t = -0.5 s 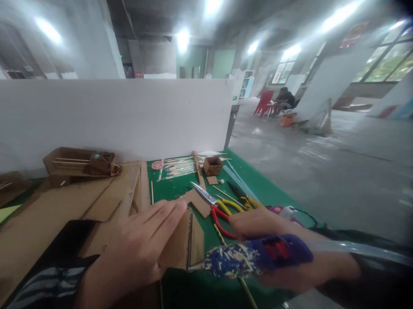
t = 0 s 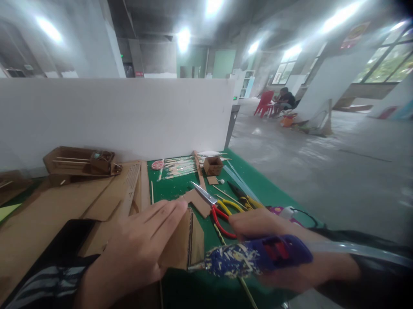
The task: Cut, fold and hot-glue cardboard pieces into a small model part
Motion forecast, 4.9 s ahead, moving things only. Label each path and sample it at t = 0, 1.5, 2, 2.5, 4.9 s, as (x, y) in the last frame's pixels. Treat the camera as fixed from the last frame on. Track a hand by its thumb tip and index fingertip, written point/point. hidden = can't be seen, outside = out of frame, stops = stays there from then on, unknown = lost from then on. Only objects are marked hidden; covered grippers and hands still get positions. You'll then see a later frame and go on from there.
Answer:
blue hot glue gun: hidden hidden (251, 232) hidden (243, 211)
left hand: (169, 238)/(184, 207) (163, 236)/(185, 205) stops

